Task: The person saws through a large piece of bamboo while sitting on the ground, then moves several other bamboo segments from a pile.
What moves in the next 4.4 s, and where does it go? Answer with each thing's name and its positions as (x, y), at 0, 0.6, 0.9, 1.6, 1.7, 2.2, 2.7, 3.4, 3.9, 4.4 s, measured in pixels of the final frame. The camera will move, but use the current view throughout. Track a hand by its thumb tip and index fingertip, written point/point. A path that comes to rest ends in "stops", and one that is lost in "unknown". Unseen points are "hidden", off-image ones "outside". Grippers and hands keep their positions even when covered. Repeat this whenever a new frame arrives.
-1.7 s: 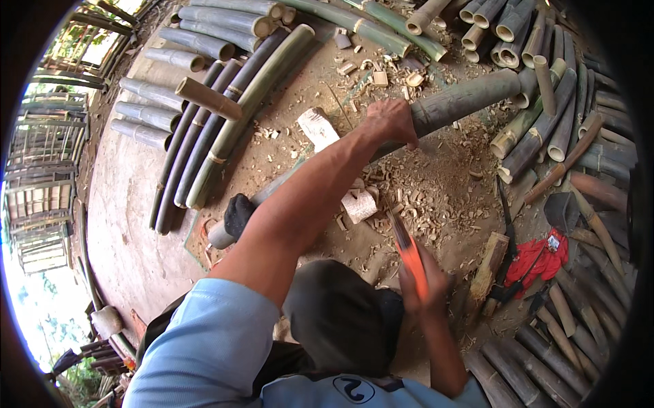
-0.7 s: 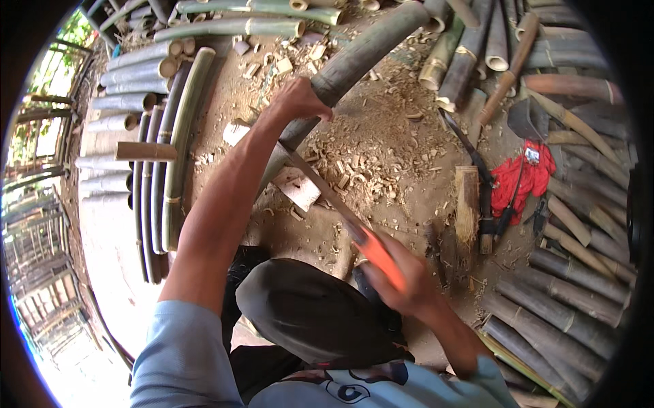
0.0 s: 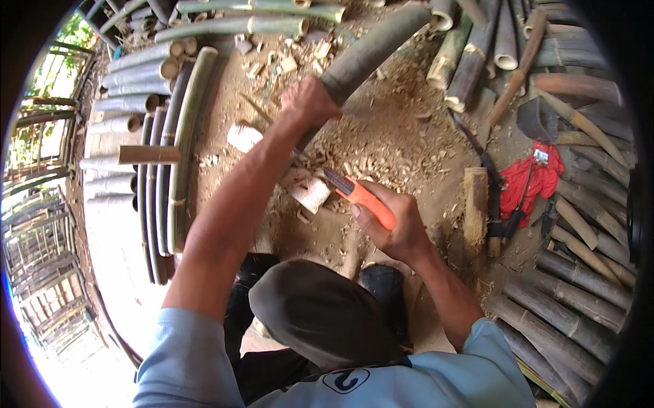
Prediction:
hand saw with orange handle: (317, 170) (296, 154) (310, 153) (312, 167) (329, 181) (360, 217) (367, 227) (308, 151) (318, 172) (378, 217)
thick dark gray bamboo segment: (360, 61) (361, 53) (365, 56) (363, 61) (370, 60) (362, 66) (366, 63) (377, 67) (367, 64) (378, 94)
thick gray-green bamboo segment: hidden hidden (288, 160) hidden hidden hidden hidden hidden hidden (245, 227)
left hand: (336, 116)/(315, 102) (332, 114)/(310, 88) (336, 114)/(314, 92) (332, 114)/(311, 96) (333, 117)/(314, 95) (335, 111)/(316, 96) (331, 114)/(311, 97) (339, 116)/(322, 99) (340, 120)/(323, 103) (275, 54)/(249, 17)
right hand: (357, 216)/(358, 185) (329, 208)/(332, 183) (351, 216)/(353, 192) (344, 235)/(349, 200) (354, 234)/(356, 202) (394, 270)/(394, 238) (393, 271)/(394, 239) (333, 214)/(338, 190) (354, 234)/(360, 209) (386, 250)/(393, 211)

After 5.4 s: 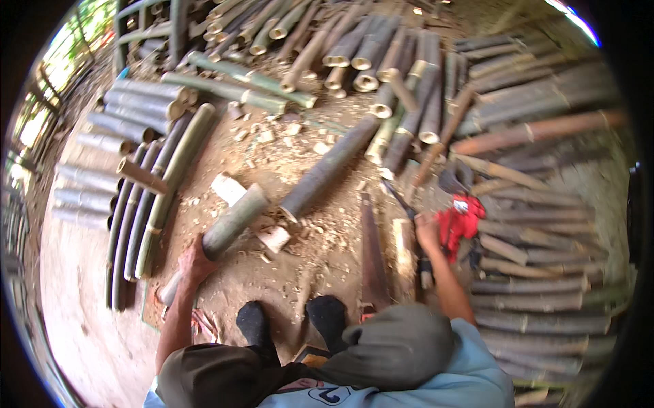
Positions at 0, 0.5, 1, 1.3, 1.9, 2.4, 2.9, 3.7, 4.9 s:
thick dark gray bamboo segment: (329, 168) (329, 168) (329, 168) (329, 168) (329, 168) (329, 168) (329, 168) (329, 168) (332, 188)
long brown split bamboo stick: (441, 141) (459, 134) (407, 127) (231, 182) (216, 235) (234, 218) (235, 215) (310, 171) (360, 182)
left hand: (227, 259)/(211, 232) (228, 266)/(213, 240) (271, 192)/(258, 167) (237, 198)/(235, 157) (225, 246)/(209, 227) (236, 238)/(220, 224) (228, 237)/(210, 224) (310, 230)/(307, 189) (319, 281)/(315, 259)
right hand: (426, 217)/(428, 221) (429, 177)/(434, 179) (391, 227)/(400, 215) (382, 258)/(374, 248) (346, 225)/(340, 210) (317, 294)/(311, 282) (320, 291)/(315, 280) (351, 237)/(359, 221) (331, 241)/(327, 228)

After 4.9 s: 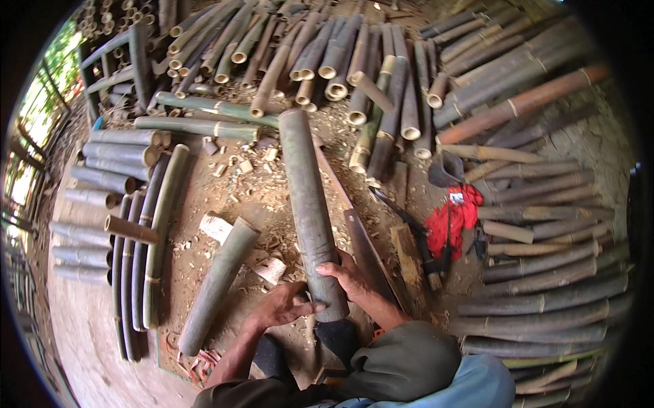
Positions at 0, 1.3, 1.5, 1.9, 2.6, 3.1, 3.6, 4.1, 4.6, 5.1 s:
thick dark gray bamboo segment: (312, 214) (314, 212) (307, 177) (276, 88) (284, 75) stops
thick gray-green bamboo segment: (219, 286) (222, 281) (222, 282) (220, 282) (258, 201) (297, 78) (302, 68) stops
left hand: (318, 310)/(311, 287) (225, 315)/(204, 294) (224, 317)/(205, 297) (224, 317)/(205, 297) (265, 228)/(253, 210) (288, 303)/(283, 294) (316, 308)/(312, 269) (166, 244)/(159, 215) (229, 216)/(222, 194) (232, 222)/(242, 204)
right hand: (322, 269)/(315, 255) (325, 255)/(327, 243) (309, 213)/(313, 205) (293, 123)/(304, 114) (269, 284)/(273, 253) (284, 112)/(309, 104) (312, 231)/(271, 243) (454, 258)/(438, 249) (408, 224)/(412, 193) (247, 235)/(209, 186)

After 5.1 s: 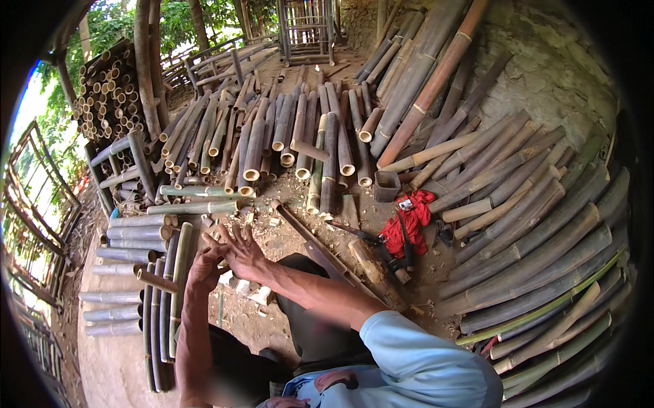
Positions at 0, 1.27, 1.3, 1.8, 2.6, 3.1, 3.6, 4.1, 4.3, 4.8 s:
left hand: (220, 247)/(228, 240) (216, 250)/(227, 242) (215, 250)/(226, 242) (213, 252)/(225, 236) (194, 252)/(204, 221) (205, 251)/(211, 221) (203, 253)/(207, 222) (217, 253)/(226, 233) (231, 236)/(240, 228) (260, 259)/(235, 242)
right hand: (236, 262)/(206, 231) (222, 262)/(204, 231) (221, 262)/(203, 231) (217, 258)/(199, 230) (207, 257)/(185, 232) (212, 260)/(194, 239) (206, 267)/(188, 236) (234, 258)/(204, 246) (248, 249)/(214, 232) (292, 208)/(291, 204)

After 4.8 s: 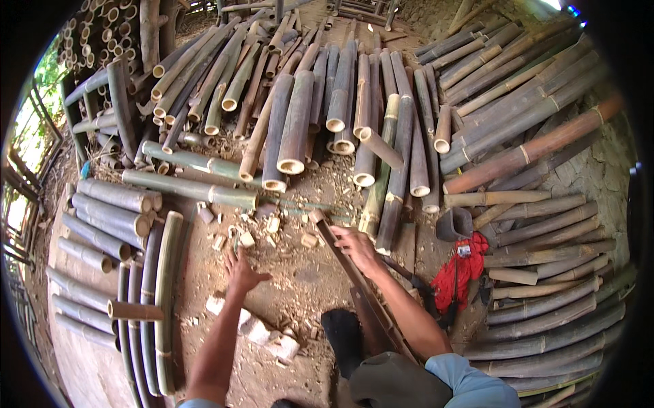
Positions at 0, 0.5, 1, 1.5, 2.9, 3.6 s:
right hand: (338, 232)/(333, 220) (347, 176)/(343, 178) (345, 184)/(370, 175) (359, 177)/(373, 177) (430, 195)/(423, 210) (428, 212)/(422, 215)

